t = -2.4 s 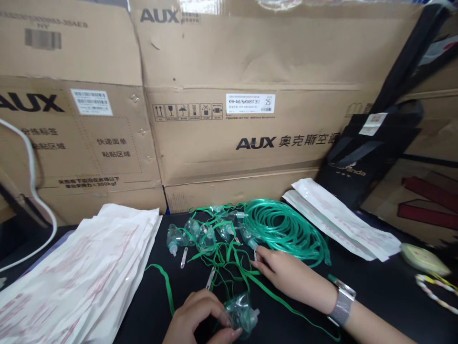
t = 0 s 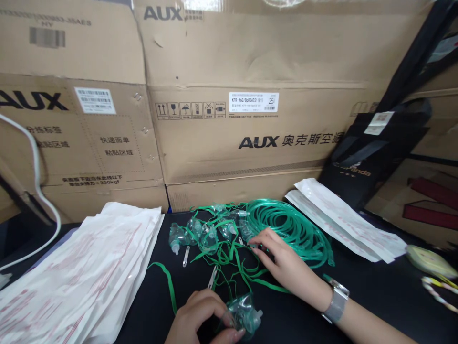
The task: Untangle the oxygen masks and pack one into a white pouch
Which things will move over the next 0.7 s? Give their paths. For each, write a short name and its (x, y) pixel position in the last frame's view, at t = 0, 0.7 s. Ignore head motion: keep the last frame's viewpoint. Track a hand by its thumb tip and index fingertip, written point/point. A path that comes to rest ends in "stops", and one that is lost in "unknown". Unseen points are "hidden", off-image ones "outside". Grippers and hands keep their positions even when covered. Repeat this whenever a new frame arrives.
left hand: (236, 330)/(232, 331) (240, 320)/(235, 319)
right hand: (257, 247)/(249, 245) (246, 248)/(242, 250)

